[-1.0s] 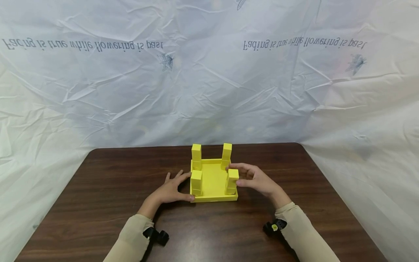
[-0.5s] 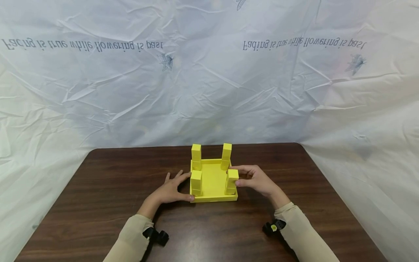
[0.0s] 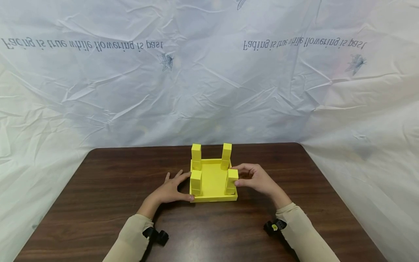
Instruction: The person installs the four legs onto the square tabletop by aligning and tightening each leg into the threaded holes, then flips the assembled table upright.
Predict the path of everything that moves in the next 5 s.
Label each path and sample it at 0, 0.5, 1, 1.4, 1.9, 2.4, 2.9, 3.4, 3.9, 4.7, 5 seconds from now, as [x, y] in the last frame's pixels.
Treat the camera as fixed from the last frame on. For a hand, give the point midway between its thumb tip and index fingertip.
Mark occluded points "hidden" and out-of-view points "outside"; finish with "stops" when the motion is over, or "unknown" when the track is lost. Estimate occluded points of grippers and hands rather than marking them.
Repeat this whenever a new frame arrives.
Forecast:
right hand: [234, 178] [235, 180] [232, 178] [233, 178] [234, 179] [233, 187] [231, 192] [229, 189] [230, 186] [233, 181] [234, 178]

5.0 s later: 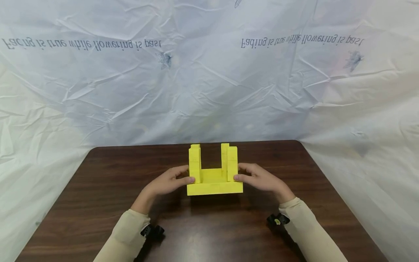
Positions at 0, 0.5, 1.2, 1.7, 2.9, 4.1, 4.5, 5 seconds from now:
yellow square four-legged table: [213, 179] [214, 180] [213, 181] [212, 180] [212, 180] [212, 179] [213, 176] [213, 170]
left hand: [197, 178] [195, 173] [196, 167] [194, 163] [193, 187] [192, 185] [191, 180] [190, 170]
right hand: [233, 175] [234, 170] [232, 168] [231, 164] [234, 185] [236, 181] [238, 175] [236, 166]

